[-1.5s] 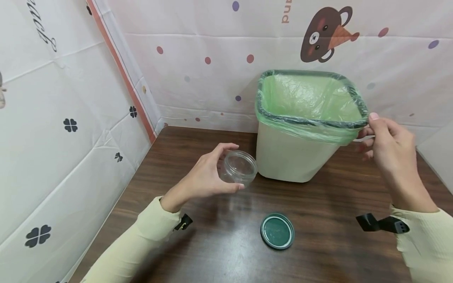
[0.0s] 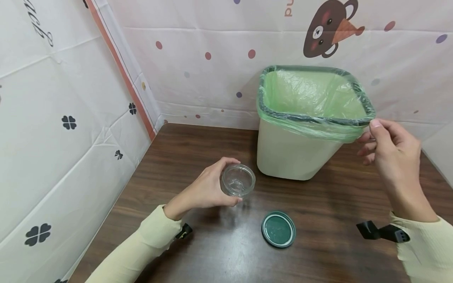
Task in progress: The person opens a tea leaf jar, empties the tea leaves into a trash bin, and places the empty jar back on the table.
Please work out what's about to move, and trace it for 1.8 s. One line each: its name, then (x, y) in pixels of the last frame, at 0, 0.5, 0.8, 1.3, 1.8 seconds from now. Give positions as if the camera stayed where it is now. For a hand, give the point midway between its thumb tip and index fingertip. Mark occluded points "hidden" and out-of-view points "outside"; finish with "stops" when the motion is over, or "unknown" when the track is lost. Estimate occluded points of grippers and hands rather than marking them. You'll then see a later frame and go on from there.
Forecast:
clear glass jar: (237, 182) (237, 187) (237, 190) (238, 195) (239, 198)
left hand: (241, 183) (241, 189) (241, 193) (242, 197) (242, 200)
right hand: (376, 123) (373, 126) (372, 125) (368, 131) (368, 131)

